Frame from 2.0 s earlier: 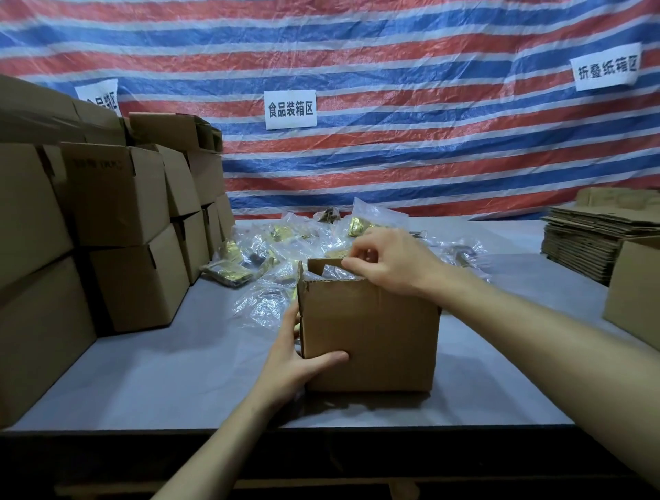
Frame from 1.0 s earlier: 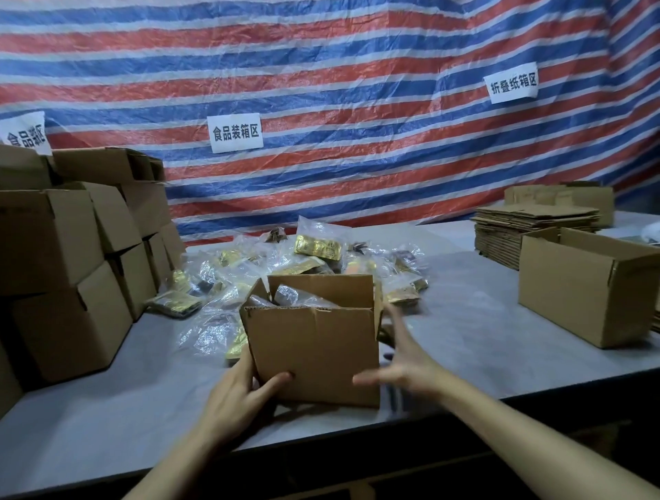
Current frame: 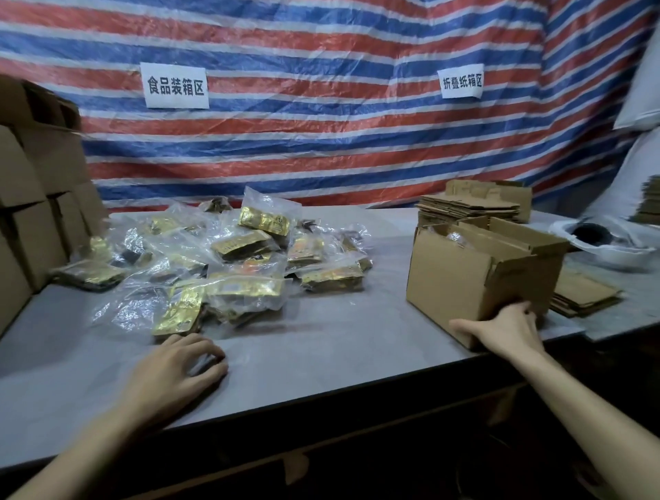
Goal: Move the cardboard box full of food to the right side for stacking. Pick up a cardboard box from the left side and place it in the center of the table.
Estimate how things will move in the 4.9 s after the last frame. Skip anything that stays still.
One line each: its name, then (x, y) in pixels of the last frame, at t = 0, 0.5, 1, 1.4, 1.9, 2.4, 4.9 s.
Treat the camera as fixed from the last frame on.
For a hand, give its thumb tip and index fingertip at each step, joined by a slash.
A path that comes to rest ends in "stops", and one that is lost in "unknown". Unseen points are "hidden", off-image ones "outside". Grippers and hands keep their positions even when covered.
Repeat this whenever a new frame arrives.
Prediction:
open cardboard box: (476, 280) (477, 279) (477, 279) (472, 276) (391, 261) stops
open cardboard box: outside outside outside outside outside outside (109, 201)
clear plastic bag of food: (457, 239) (465, 238) (466, 234) (462, 233) (436, 234) (436, 234) hidden
left hand: (228, 365)/(227, 363) (226, 365)/(226, 361) (225, 365)/(227, 361) (226, 362)/(226, 361) (228, 362)/(226, 357) (228, 363)/(225, 360) outside
right hand: (449, 320)/(530, 302) (461, 318)/(539, 298) (463, 313)/(537, 300) (459, 307)/(531, 303) (364, 294)/(410, 257) (364, 321)/(375, 276) (224, 314)/(256, 246)

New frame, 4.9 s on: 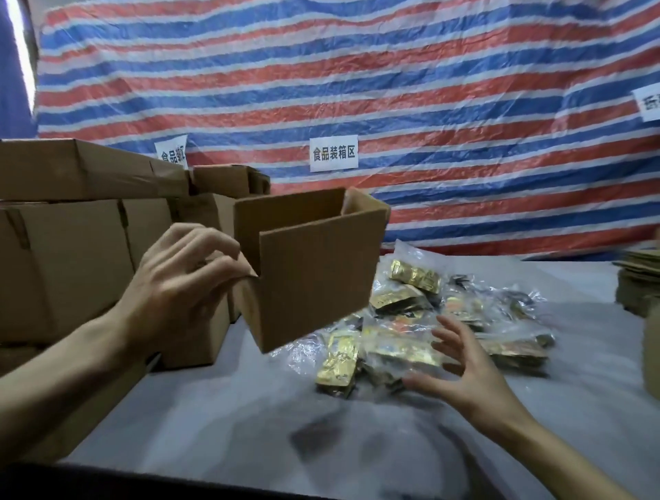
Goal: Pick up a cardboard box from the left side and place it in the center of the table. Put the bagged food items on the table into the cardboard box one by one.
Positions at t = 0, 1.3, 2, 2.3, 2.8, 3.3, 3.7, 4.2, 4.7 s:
open cardboard box: (309, 266) (396, 381) (407, 382) (395, 384) (393, 390) stops
clear bag of gold snack packets: (464, 307) (464, 307) (464, 307) (455, 303) (478, 228) (406, 258) (389, 316) (403, 321) (395, 323)
left hand: (229, 273)/(241, 261) (358, 426)/(344, 362) (367, 426)/(351, 363) (364, 428)/(354, 361) (363, 430)/(351, 353) (364, 427)/(354, 353) (364, 427)/(354, 355) (361, 430)/(356, 364) (362, 429)/(356, 363)
right hand: (399, 388)/(425, 313) (441, 361)/(436, 360) (461, 364)/(472, 333) (477, 365)/(476, 373) (480, 175)/(476, 176) (416, 198)/(402, 202) (394, 293)/(394, 310) (427, 311)/(419, 320) (415, 310)/(408, 333)

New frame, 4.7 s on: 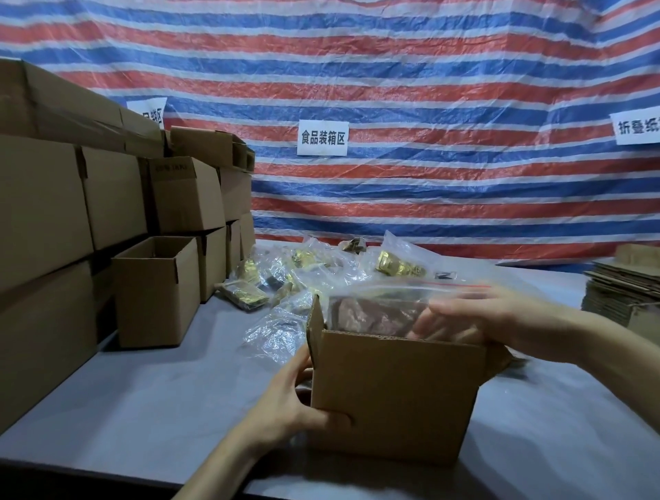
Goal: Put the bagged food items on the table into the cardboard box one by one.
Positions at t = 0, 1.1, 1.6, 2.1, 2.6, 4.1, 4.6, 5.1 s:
open cardboard box: (397, 383) (391, 384) (389, 382) (386, 381) (381, 381) (389, 379) stops
clear bag of gold snack packets: (509, 352) (509, 352) (509, 352) (509, 352) (509, 352) (513, 364) (501, 323) (497, 250)
left hand: (347, 425)/(343, 353) (345, 426)/(339, 354) (343, 427)/(338, 360) (342, 434)/(335, 364) (344, 437)/(334, 365) (347, 425)/(338, 357) (345, 423)/(340, 351) (345, 428)/(338, 351)

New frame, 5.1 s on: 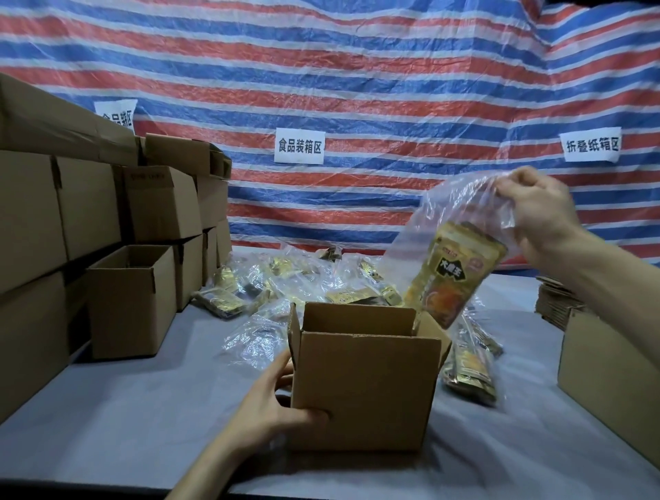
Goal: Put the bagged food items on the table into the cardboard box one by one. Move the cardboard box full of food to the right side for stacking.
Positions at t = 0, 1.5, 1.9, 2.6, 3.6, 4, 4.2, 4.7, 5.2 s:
open cardboard box: (366, 379) (360, 383) (360, 386) (363, 388) (392, 385) (401, 382) (456, 393) outside outside
clear bag of gold snack packets: (452, 263) (359, 303) (349, 319) hidden (365, 321) (423, 337) (458, 347) (571, 378) outside
left hand: (321, 426)/(315, 356) (323, 423)/(314, 349) (323, 426)/(316, 353) (323, 424)/(316, 354) (325, 424)/(315, 357) (322, 437)/(306, 367) unknown
right hand: (496, 177)/(499, 191) (382, 296)/(385, 309) (396, 320)/(386, 329) (326, 315)/(332, 345) (426, 336)/(412, 319) (384, 341)/(398, 354) (417, 382)/(428, 302) (584, 495)/(569, 390) outside

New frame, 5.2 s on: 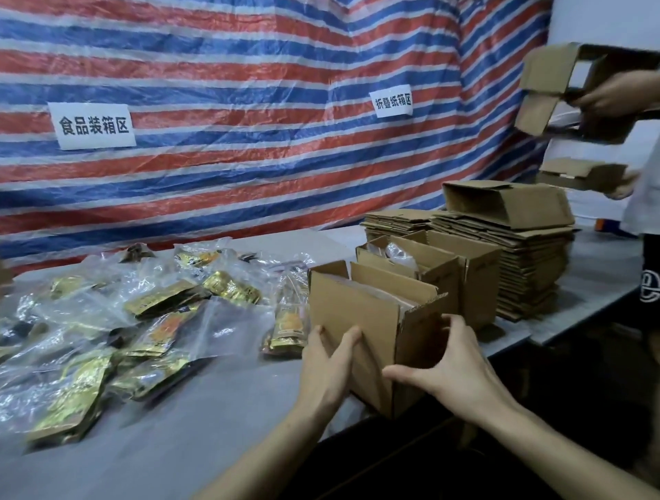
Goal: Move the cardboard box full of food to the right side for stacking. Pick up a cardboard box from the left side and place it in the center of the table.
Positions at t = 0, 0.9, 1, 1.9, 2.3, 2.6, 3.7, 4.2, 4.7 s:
open cardboard box: (376, 332) (376, 308) (374, 309) (266, 346) stops
open cardboard box: outside outside outside outside hidden hidden (44, 437) (99, 412) (82, 414)
clear bag of gold snack packets: (373, 292) (363, 270) (362, 271) hidden hidden hidden hidden hidden hidden
left hand: (360, 324)/(334, 321) (351, 295)/(350, 306) (354, 299)/(351, 311) outside unknown
right hand: (389, 380)/(430, 311) (409, 334)/(428, 324) (405, 334)/(425, 342) (10, 337)/(32, 364) outside outside (144, 448)/(174, 349) (268, 337)/(276, 319) (276, 370)/(262, 337)

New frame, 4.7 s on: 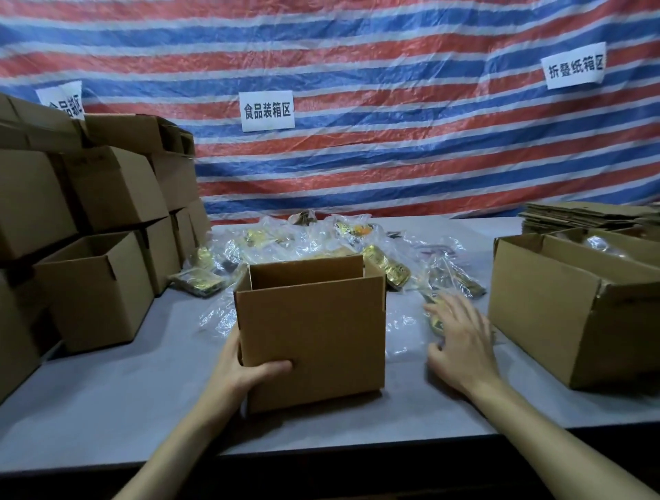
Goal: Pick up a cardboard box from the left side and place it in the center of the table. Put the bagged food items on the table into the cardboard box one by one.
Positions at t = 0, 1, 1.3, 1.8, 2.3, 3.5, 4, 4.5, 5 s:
open cardboard box: (312, 335) (322, 333) (325, 334) (326, 336) stops
clear bag of gold snack packets: (445, 318) (454, 299) (461, 237) (377, 188) (318, 242) (318, 262) (314, 280) hidden hidden
right hand: (440, 348)/(426, 312) (469, 264)/(455, 269) (492, 184)/(479, 176) (416, 110)/(406, 111) (336, 205)/(325, 224) (354, 240)/(353, 254) (351, 280)/(346, 269) (289, 280)/(316, 311) (292, 251)/(304, 295)

